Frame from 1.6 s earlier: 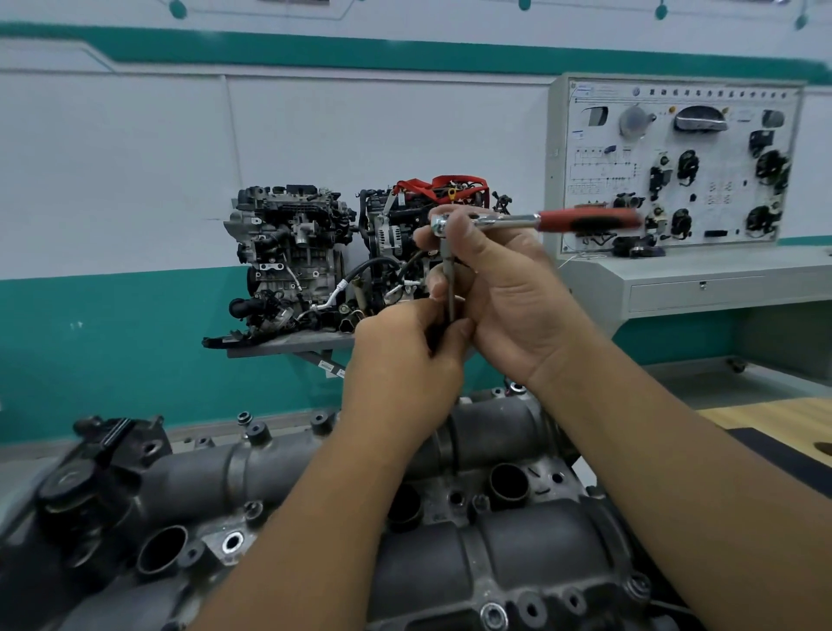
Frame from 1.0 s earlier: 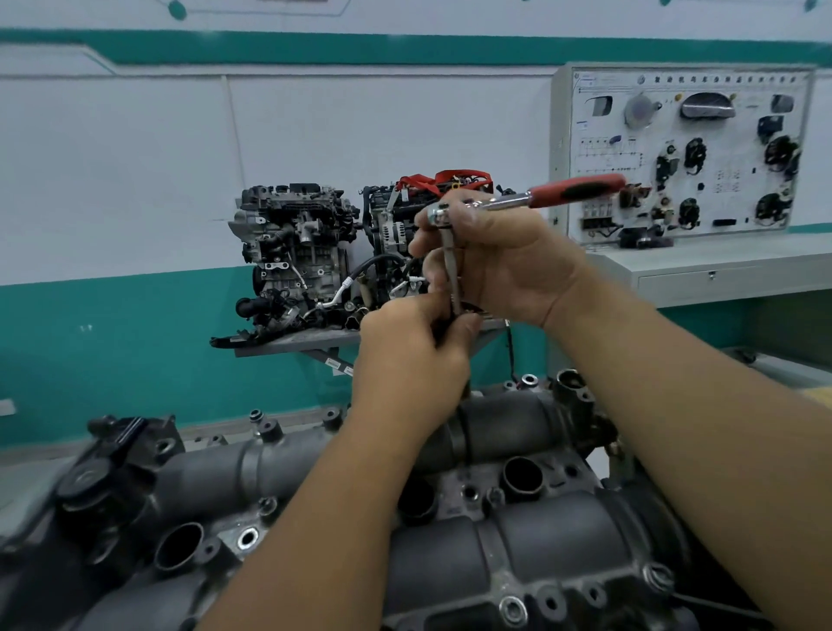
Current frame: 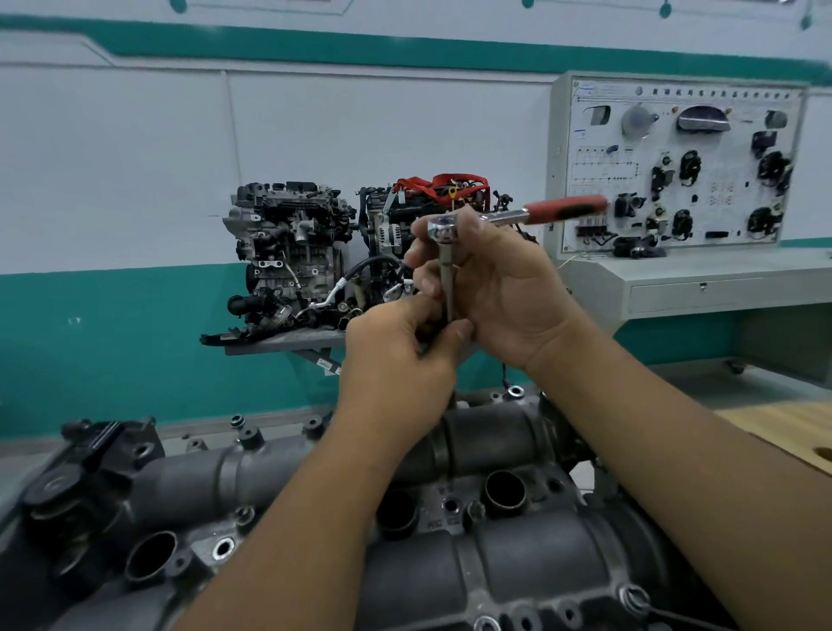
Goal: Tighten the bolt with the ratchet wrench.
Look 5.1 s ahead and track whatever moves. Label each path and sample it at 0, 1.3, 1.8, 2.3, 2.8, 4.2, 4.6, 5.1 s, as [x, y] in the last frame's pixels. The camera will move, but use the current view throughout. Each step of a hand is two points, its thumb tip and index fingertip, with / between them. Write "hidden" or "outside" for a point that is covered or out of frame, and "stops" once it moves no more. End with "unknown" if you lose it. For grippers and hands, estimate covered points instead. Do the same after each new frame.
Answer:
red-handled ratchet wrench with extension bit: [514, 216] [519, 229] [510, 217] [517, 221] [505, 215] [471, 209] [510, 219] [527, 228]
left hand: [465, 320]/[447, 338] [461, 316]/[457, 332] [465, 313]/[459, 333] [461, 313]/[459, 344] [472, 311]/[453, 345] [462, 310]/[462, 322] [462, 301]/[457, 325] [472, 263]/[459, 302]
right hand: [439, 221]/[415, 244] [455, 227]/[447, 215] [474, 216]/[427, 229] [428, 250]/[420, 217] [459, 214]/[417, 229] [458, 222]/[424, 239] [475, 207]/[413, 251] [447, 236]/[434, 225]

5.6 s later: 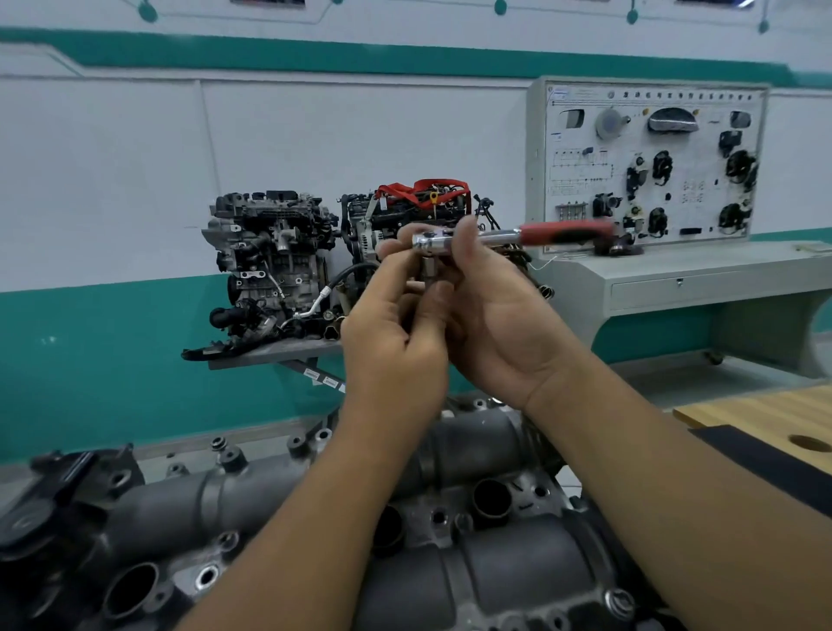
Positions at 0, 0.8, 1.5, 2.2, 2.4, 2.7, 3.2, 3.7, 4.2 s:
red-handled ratchet wrench with extension bit: [507, 237] [481, 244] [479, 257] [487, 241] [489, 237] [480, 231] [448, 270] [485, 226] [479, 254]
left hand: [441, 284]/[452, 259] [428, 269]/[452, 290] [436, 288]/[438, 311] [438, 287]/[430, 308] [436, 285]/[417, 319] [428, 287]/[413, 327] [420, 282]/[431, 315] [429, 300]/[443, 309] [433, 301]/[443, 323]
right hand: [454, 226]/[395, 249] [432, 256]/[421, 233] [431, 257]/[417, 233] [444, 240]/[416, 227] [448, 238]/[433, 232] [450, 231]/[425, 216] [409, 268]/[398, 234] [453, 221]/[414, 216] [444, 236]/[409, 218]

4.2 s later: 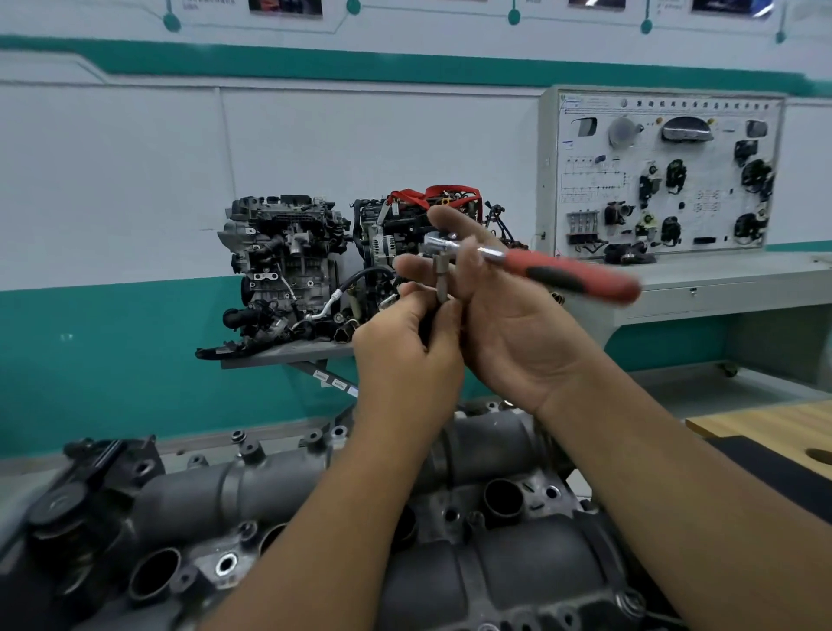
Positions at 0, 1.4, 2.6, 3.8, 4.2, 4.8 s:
red-handled ratchet wrench with extension bit: [495, 258] [536, 250] [538, 252] stops
left hand: [448, 303]/[458, 324] [483, 481]/[495, 485] [474, 484]/[470, 460] [413, 530]/[451, 523] [379, 496]/[431, 487] [431, 374]/[443, 384]
right hand: [462, 239]/[428, 222] [466, 246]/[442, 252] [470, 249]/[454, 279] [470, 249]/[456, 282] [471, 251]/[453, 278] [476, 248]/[452, 262]

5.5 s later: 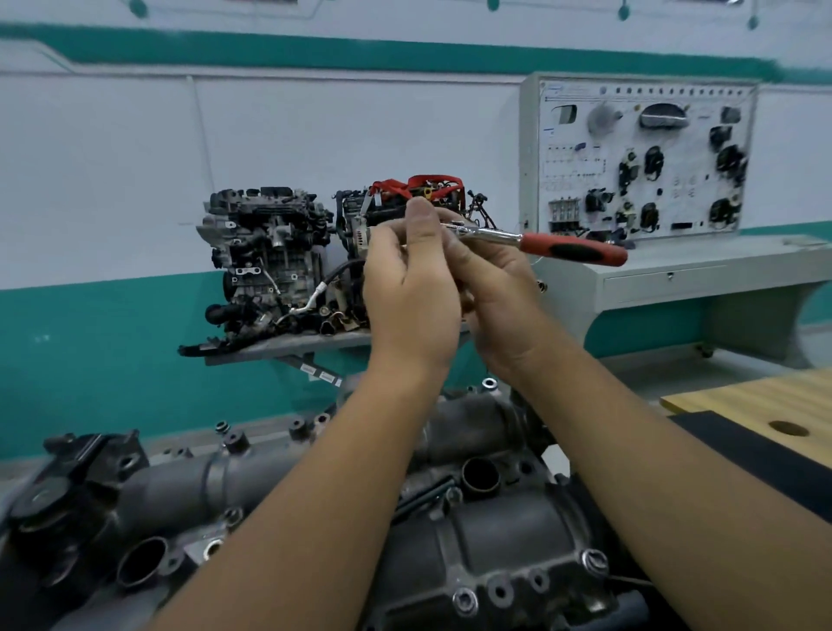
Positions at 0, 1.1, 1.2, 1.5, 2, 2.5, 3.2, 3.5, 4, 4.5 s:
red-handled ratchet wrench with extension bit: [510, 239] [476, 230] [468, 236] [443, 249] [399, 262] [475, 216] [459, 251] [487, 222] [491, 238] [492, 243]
left hand: [420, 202]/[444, 235] [415, 246]/[445, 283] [421, 253]/[448, 278] [427, 258]/[446, 284] [439, 277]/[449, 276] [437, 273]/[449, 276] [433, 278]/[440, 251] [441, 283]/[449, 256] [434, 268]/[444, 267] [438, 281]/[449, 279]
right hand: [430, 240]/[415, 236] [431, 230]/[418, 208] [442, 216]/[407, 211] [414, 246]/[401, 215] [424, 252]/[409, 217] [414, 274]/[405, 241] [412, 281]/[409, 215] [456, 212]/[420, 216] [422, 261]/[414, 209] [439, 229]/[405, 216]

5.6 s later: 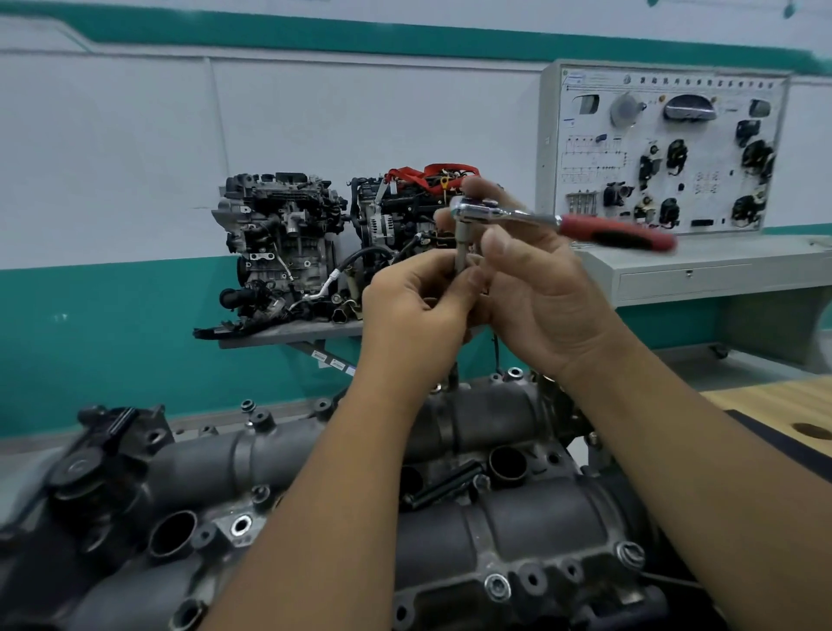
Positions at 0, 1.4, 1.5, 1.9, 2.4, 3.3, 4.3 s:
red-handled ratchet wrench with extension bit: [543, 220] [595, 254] [590, 255] [584, 257] [580, 258] stops
left hand: [476, 273]/[488, 274] [465, 380]/[469, 374] [473, 378]/[472, 360] [480, 377]/[466, 363] [465, 374]/[470, 372] [452, 373]/[477, 365] [475, 365]/[454, 366]
right hand: [479, 236]/[456, 197] [519, 212]/[523, 217] [515, 216]/[519, 221] [511, 221]/[512, 226] [506, 226]/[508, 229] stops

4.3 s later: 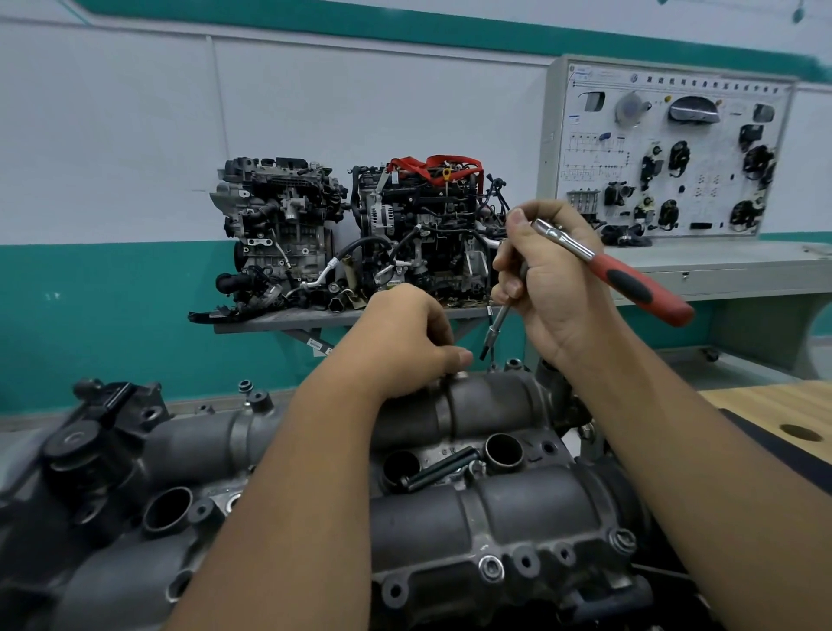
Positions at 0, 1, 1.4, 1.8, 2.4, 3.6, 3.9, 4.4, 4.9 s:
red-handled ratchet wrench with extension bit: [580, 251] [578, 253] [578, 252] [580, 252] [580, 251] [545, 227] [517, 221] [551, 227] [531, 218]
single long metal bolt: hidden hidden [452, 361] [454, 346] [442, 333] hidden hidden hidden hidden
left hand: [474, 353]/[454, 354] [465, 364]/[467, 360] [452, 366]/[465, 357] [464, 337]/[459, 333] [459, 321]/[453, 327] [442, 362]/[447, 353] [451, 364]/[426, 365] [448, 349]/[425, 349] [447, 354]/[430, 345]
right hand: [508, 218]/[511, 222] [504, 218]/[508, 225] [504, 221]/[508, 226] [508, 221]/[509, 228] [512, 221]/[513, 228] [453, 173]/[443, 219] [426, 173]/[414, 215] [494, 166]/[423, 211] [463, 164]/[392, 198]

